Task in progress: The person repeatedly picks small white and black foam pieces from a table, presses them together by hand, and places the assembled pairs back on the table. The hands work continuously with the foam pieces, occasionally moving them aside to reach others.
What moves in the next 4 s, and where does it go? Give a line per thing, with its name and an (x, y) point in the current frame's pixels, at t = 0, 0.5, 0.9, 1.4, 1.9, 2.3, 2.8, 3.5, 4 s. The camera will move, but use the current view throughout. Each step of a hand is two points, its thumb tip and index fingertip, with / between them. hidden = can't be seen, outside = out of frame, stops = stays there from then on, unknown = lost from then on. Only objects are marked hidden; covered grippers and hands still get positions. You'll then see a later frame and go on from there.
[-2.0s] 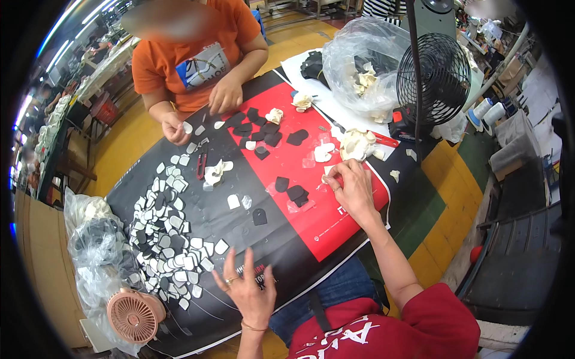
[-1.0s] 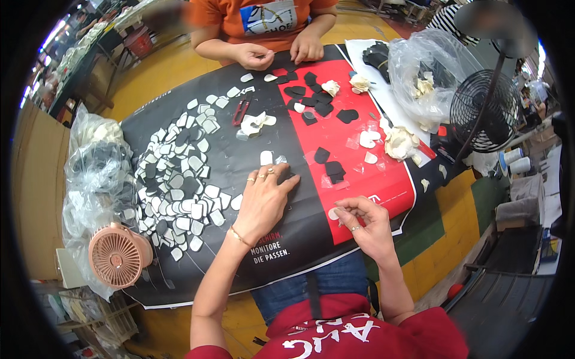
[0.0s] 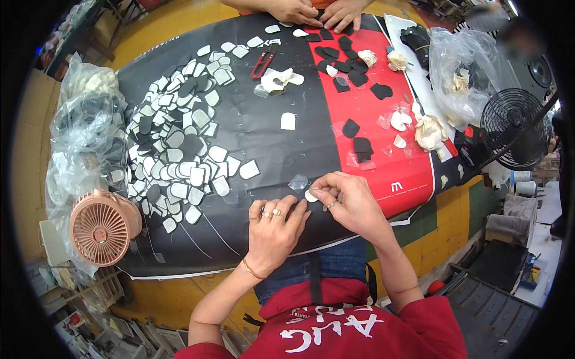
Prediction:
white foam piece: (311, 196) (306, 197) (308, 196) (307, 197) (309, 193) (308, 195) (309, 194) (268, 187) (238, 181)
left hand: (302, 214)/(304, 202) (298, 217)/(301, 205) (298, 217)/(301, 205) (298, 218)/(301, 206) (298, 217)/(304, 204) (300, 218)/(302, 205) (298, 217)/(301, 205) (234, 209)/(216, 184) (312, 222)/(312, 197)
right hand: (314, 190)/(316, 187) (312, 194)/(313, 189) (312, 193)/(313, 190) (310, 192)/(313, 191) (311, 195)/(320, 189) (312, 190)/(321, 190) (314, 188)/(324, 170) (396, 151)/(405, 143) (391, 153)/(396, 150)

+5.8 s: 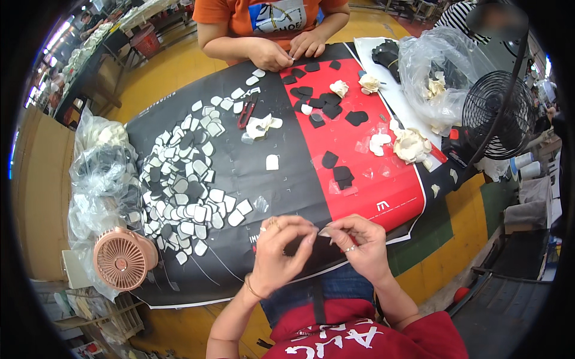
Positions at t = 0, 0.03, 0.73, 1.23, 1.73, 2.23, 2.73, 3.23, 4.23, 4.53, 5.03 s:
white foam piece: (324, 232) (327, 228) (342, 214) (329, 219) (307, 217) (306, 219) (306, 220) (306, 218) (247, 219) stops
black foam piece: (330, 160) (330, 160) (315, 192) (304, 215) (305, 222) (306, 224) (306, 223) (307, 223) hidden hidden hidden
black foam piece: (342, 174) (342, 174) (342, 174) (342, 174) (342, 174) (342, 174) (342, 174) (342, 174) (337, 160) (330, 165) (303, 203)
left hand: (309, 236)/(310, 230) (309, 228)/(310, 220) (326, 160)/(325, 151) (300, 230)/(298, 215) (308, 244)/(304, 227) (309, 244)/(305, 227) (306, 243)/(307, 224) (304, 242)/(306, 225) (234, 229)/(224, 215) (234, 234)/(226, 220) (305, 238)/(300, 213)
right hand: (331, 232)/(329, 222) (334, 228)/(331, 219) (344, 214)/(340, 209) (332, 216)/(330, 213) (310, 213)/(311, 210) (312, 214)/(310, 211) (310, 215)/(312, 212) (306, 214)/(318, 210) (335, 163)/(345, 152) (324, 175)/(329, 163) (378, 155)/(382, 144)

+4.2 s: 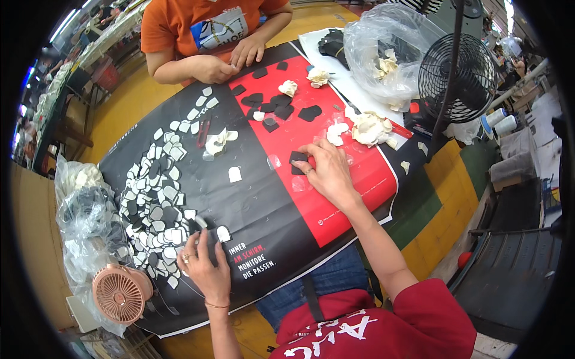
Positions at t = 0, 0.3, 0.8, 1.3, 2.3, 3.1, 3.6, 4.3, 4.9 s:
black foam piece: (298, 159) (290, 165) (273, 208) (271, 215) (269, 215) hidden hidden (273, 235) (272, 234)
white foam piece: hidden hidden (335, 134) (334, 136) (289, 215) (299, 208) (292, 218) (272, 231) (271, 231)
left hand: (215, 245)/(203, 233) (216, 250)/(206, 238) (284, 240)/(273, 217) (280, 240)/(271, 224) (284, 224)/(286, 213) (283, 240)/(265, 230) (276, 243)/(275, 229) (279, 252)/(270, 241) (280, 253)/(271, 240)
right hand: (298, 162)/(305, 149) (286, 177)/(290, 164) (339, 145)/(340, 134) (336, 142)/(337, 120) (298, 232)/(300, 194) (302, 205)/(300, 203) (290, 214)/(290, 210) (271, 227)/(275, 224) (272, 227)/(273, 223)

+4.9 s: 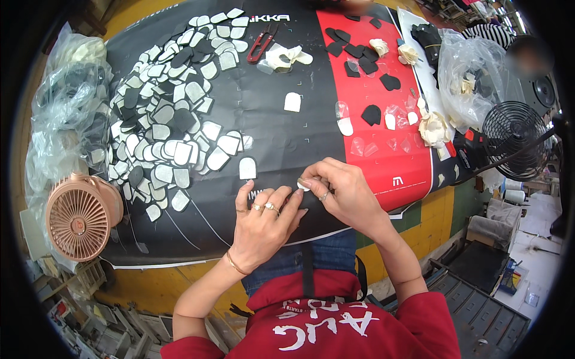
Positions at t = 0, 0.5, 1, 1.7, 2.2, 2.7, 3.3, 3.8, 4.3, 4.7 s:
white foam piece: (303, 185) (302, 184) (303, 181) (315, 169) hidden hidden hidden hidden hidden hidden
black foam piece: (371, 115) (371, 115) (371, 115) (371, 115) (367, 114) (374, 112) (372, 114) (286, 184) (304, 176) (304, 176)
black foam piece: hidden hidden hidden hidden hidden (387, 107) hidden hidden (287, 205) (289, 186)
left hand: (298, 212)/(297, 195) (299, 210)/(298, 190) (296, 212)/(297, 192) (291, 214)/(291, 188) (286, 216)/(284, 177) (263, 202)/(255, 176) (288, 203)/(297, 182) (289, 201)/(283, 177) (284, 188)/(273, 182) (278, 184)/(273, 170)
right hand: (307, 181)/(308, 177) (306, 180)/(314, 177) (305, 175)/(315, 163) (305, 164)/(312, 150) (365, 124)/(370, 102) (381, 120)/(393, 91) (371, 122)/(369, 90) (342, 167)/(331, 146) (348, 169)/(346, 155) (391, 95)/(395, 80)

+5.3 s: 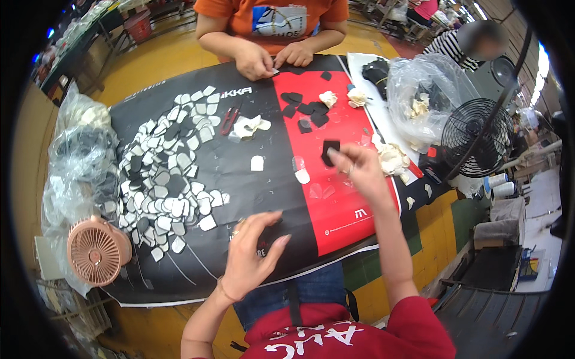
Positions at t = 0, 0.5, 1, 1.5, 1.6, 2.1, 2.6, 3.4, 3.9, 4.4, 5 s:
black foam piece: (271, 220) (271, 220) (271, 220) (266, 217) (265, 216) (260, 214) stops
black foam piece: (331, 153) (264, 197) (267, 188) stops
black foam piece: (332, 146) (298, 202) (298, 207) (292, 205) (290, 204) (283, 202) stops
black foam piece: hidden hidden hidden (289, 97) (289, 97) (289, 97) (293, 93) (295, 218) (235, 193) stops
black foam piece: hidden hidden hidden hidden hidden hidden (303, 93) (307, 220) (307, 224) (311, 224) (275, 167)
black foam piece: hidden hidden hidden hidden hidden hidden (310, 93) (315, 223) (318, 231) (324, 230) (310, 220)
left hand: (284, 239)/(279, 218) (264, 204)/(265, 188) (263, 195)/(268, 183) (260, 219)/(251, 208) (259, 220)/(250, 207) (263, 250)/(269, 238) (261, 245)/(265, 235) (284, 220)/(289, 211) (230, 203)/(231, 182) (297, 225)/(307, 211) (262, 185)/(276, 164)
right hand: (327, 156)/(326, 159) (300, 202)/(306, 206) (309, 218)/(318, 215) (281, 213)/(295, 195) (281, 205)/(297, 189) (299, 104)/(300, 92) (294, 103)/(304, 96) (308, 221)/(309, 213) (322, 229)/(316, 223) (324, 228)/(318, 221) (330, 233)/(319, 217)

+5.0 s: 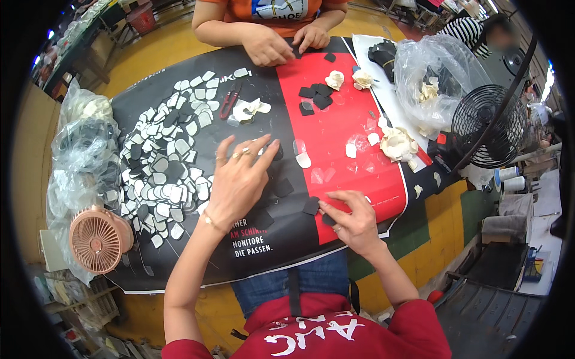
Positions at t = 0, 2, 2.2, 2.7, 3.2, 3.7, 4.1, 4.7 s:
black foam piece: (312, 206) (316, 196) stops
white foam piece: (350, 150) (350, 150) (350, 150) (349, 146) (356, 169) (317, 123) (315, 128) (319, 134)
left hand: (262, 170)/(276, 148) (292, 234)/(289, 218) (296, 246)/(296, 227) (286, 230)/(285, 218) (310, 207)/(313, 188) (308, 135)/(308, 127) (305, 144)/(309, 132) (307, 147)/(310, 138)
right hand: (333, 220)/(321, 204) (306, 232)/(308, 215) (322, 216)/(328, 205) (345, 157)/(351, 136) (368, 170)/(379, 139) (335, 137)/(334, 128) (316, 147)/(316, 141) (320, 152)/(322, 146)

